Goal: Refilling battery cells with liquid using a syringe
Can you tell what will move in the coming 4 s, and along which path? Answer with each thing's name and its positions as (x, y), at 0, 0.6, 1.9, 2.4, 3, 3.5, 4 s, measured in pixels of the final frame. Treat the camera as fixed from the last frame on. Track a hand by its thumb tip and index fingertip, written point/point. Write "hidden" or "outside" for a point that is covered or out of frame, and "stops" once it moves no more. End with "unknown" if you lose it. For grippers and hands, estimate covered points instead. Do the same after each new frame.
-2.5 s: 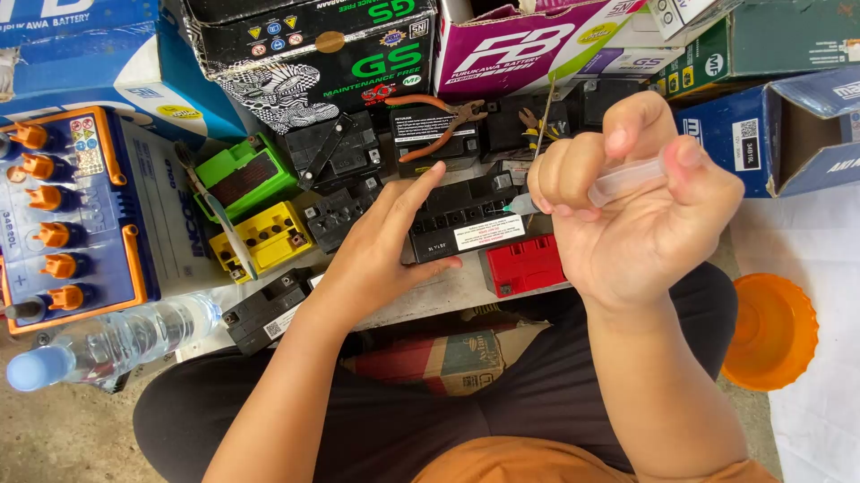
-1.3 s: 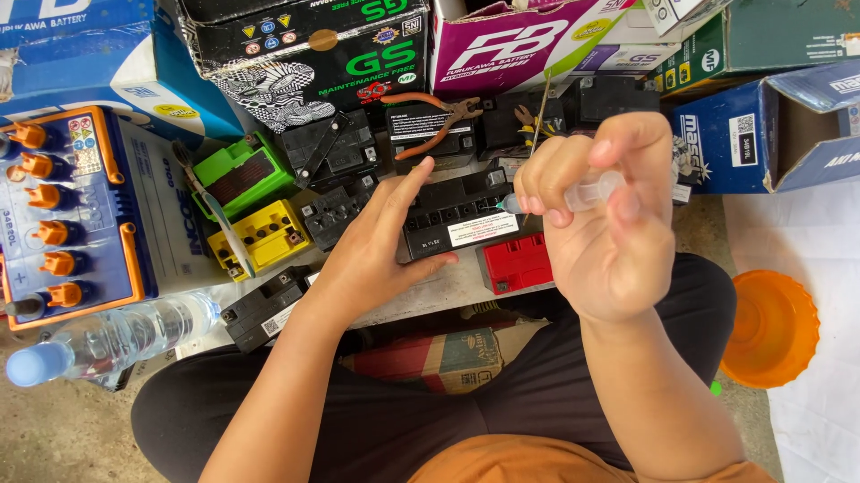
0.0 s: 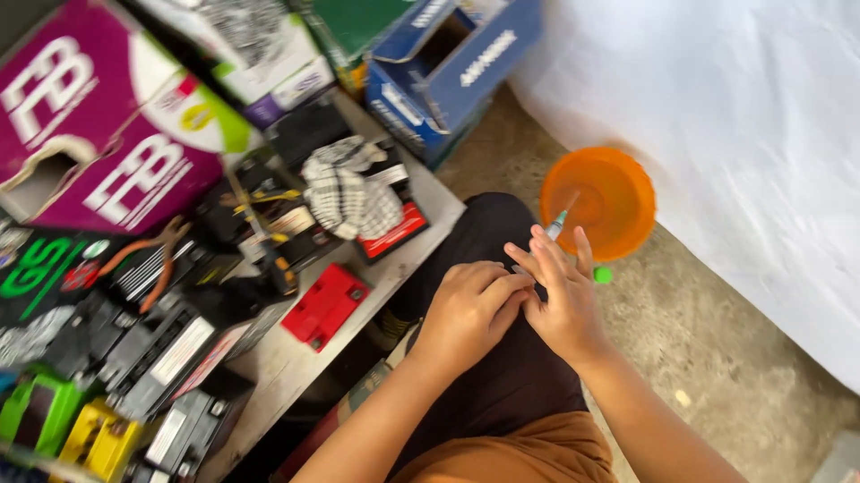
clear plastic syringe with green needle hub: (546, 241) (598, 212) (585, 200) (583, 197) (580, 199) stops
left hand: (529, 290)/(529, 278) (588, 242)/(591, 245) (584, 240)/(574, 234) (580, 232)/(570, 231) stops
right hand: (522, 270)/(532, 239) (602, 221)/(584, 218) (580, 200)/(565, 215) (579, 193)/(567, 207) (582, 188)/(565, 200) stops

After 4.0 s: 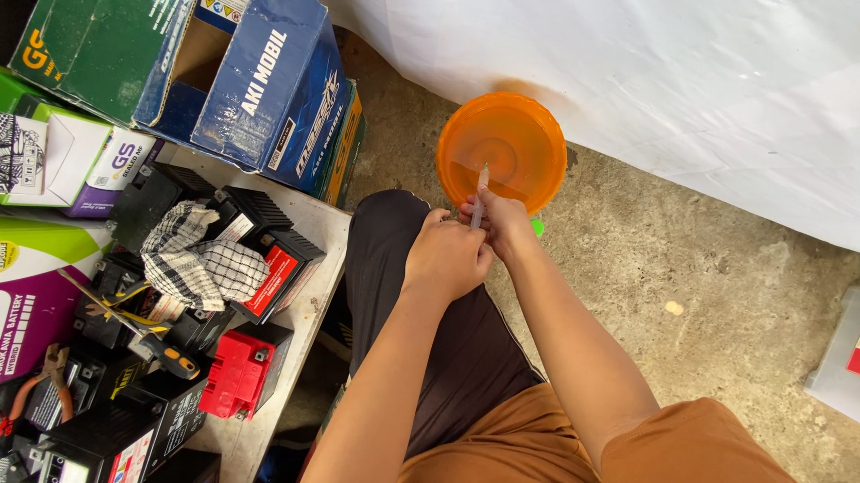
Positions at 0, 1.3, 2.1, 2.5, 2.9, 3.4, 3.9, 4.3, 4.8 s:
clear plastic syringe with green needle hub: (478, 207) (481, 212) (480, 218) (480, 220) (482, 220) (481, 222) (485, 222) (488, 217) (433, 276)
left hand: (478, 246)/(472, 249) (476, 258)/(472, 254) (475, 267)/(478, 256) (475, 268)/(480, 257) (476, 270)/(481, 260) (475, 272)/(480, 264) (478, 270)/(480, 265) (473, 269)/(484, 258) (422, 374)/(401, 328)
right hand: (483, 185)/(473, 199) (486, 183)/(475, 202) (488, 185)/(477, 203) (489, 184)/(477, 202) (489, 182)/(478, 201) (491, 184)/(480, 200) (495, 181)/(482, 197) (501, 181)/(488, 195) (437, 261)/(425, 261)

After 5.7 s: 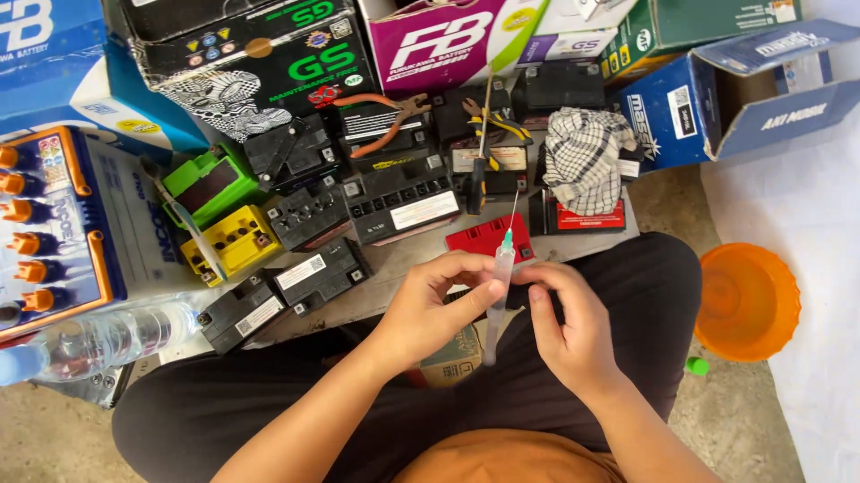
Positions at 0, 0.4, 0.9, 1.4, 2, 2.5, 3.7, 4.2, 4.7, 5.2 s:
clear plastic syringe with green needle hub: (500, 290) (482, 299) (613, 230) (580, 149) (550, 150) (539, 148) (504, 140) (512, 149) (520, 157) (526, 152)
left hand: (501, 294)/(502, 273) (484, 291)/(485, 271) (411, 254)/(396, 218) (407, 243)/(362, 149) (405, 250)/(368, 154) stops
right hand: (534, 284)/(519, 271) (478, 303)/(463, 313) (604, 238)/(695, 198) (575, 157)/(616, 101) (530, 160)/(567, 107) (514, 168)/(568, 91) (499, 144)/(619, 93) (509, 151)/(633, 110) (514, 149)/(636, 110) (521, 145)/(645, 108)

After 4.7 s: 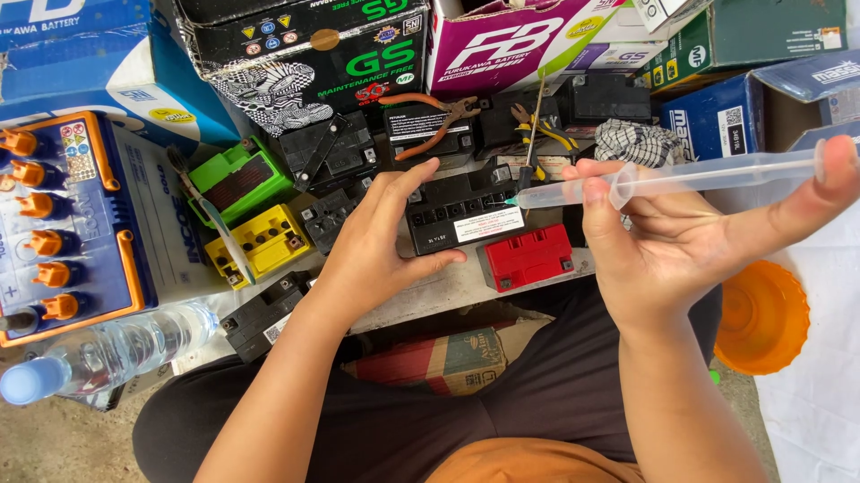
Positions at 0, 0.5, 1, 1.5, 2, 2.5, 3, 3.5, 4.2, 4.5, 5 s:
right hand: (593, 173)/(806, 159) (601, 170)/(808, 156) (610, 171)/(810, 158) (613, 172)/(802, 162) (611, 172)/(792, 164) (605, 173)/(779, 156) (606, 177)/(778, 154) (609, 177)/(771, 155) (610, 176)/(782, 153) (606, 179)/(762, 147) (605, 181)/(757, 145)

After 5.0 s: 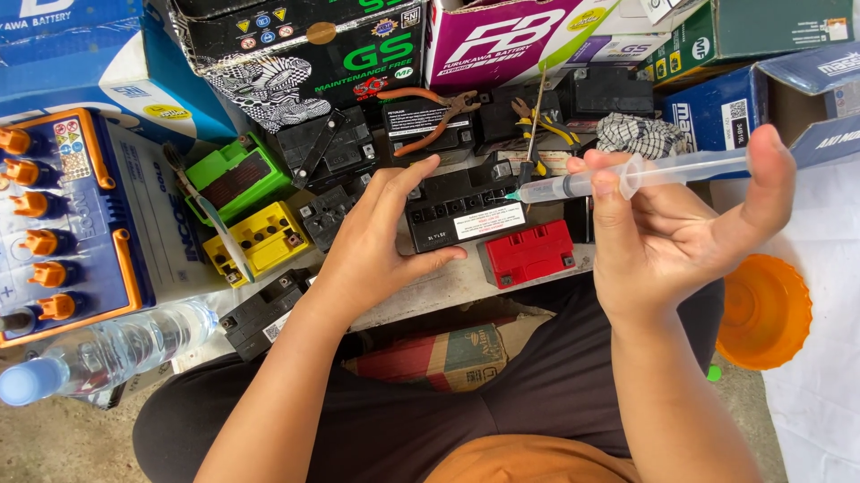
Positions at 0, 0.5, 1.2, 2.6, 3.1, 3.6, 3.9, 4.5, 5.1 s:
right hand: (604, 177)/(760, 139) (605, 176)/(763, 148) (608, 177)/(749, 147) (603, 177)/(700, 133) (609, 178)/(724, 151) (608, 180)/(715, 157) (607, 181)/(706, 159) (608, 184)/(698, 165) (612, 180)/(697, 166)

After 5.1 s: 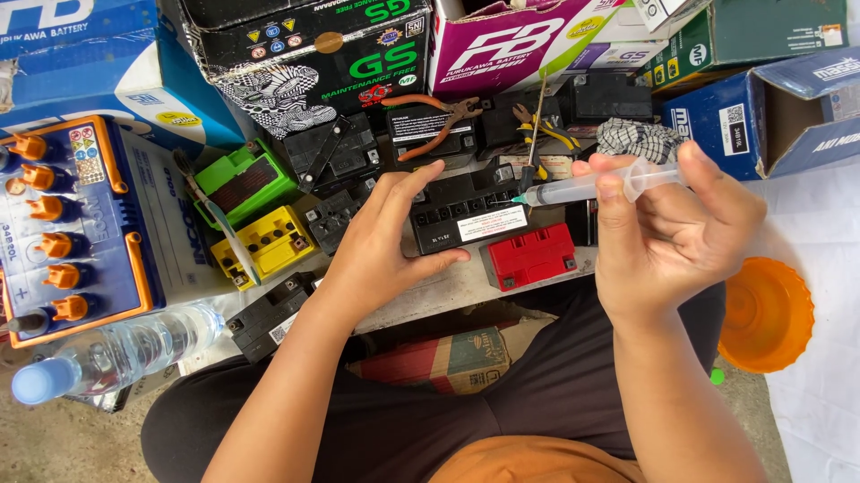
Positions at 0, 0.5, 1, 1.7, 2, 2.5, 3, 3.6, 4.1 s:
clear plastic syringe with green needle hub: (607, 184) (605, 185) (603, 185) (601, 188) (669, 221) (764, 318) (781, 340) (782, 325) (739, 316)
left hand: (465, 263)/(440, 166) (465, 263)/(439, 167) (466, 262)/(439, 165) (464, 262)/(438, 165) (477, 269)/(442, 167) (667, 386)/(710, 361) (759, 360)/(770, 356) (771, 332)/(780, 334) (733, 327)/(744, 325)
right hand: (613, 179)/(695, 165) (611, 181)/(686, 169) (610, 183)/(678, 170) (609, 184)/(672, 170) (678, 222)/(830, 205) (700, 324)/(759, 317) (720, 349)/(782, 330) (745, 334)/(796, 329) (736, 316)/(700, 307)

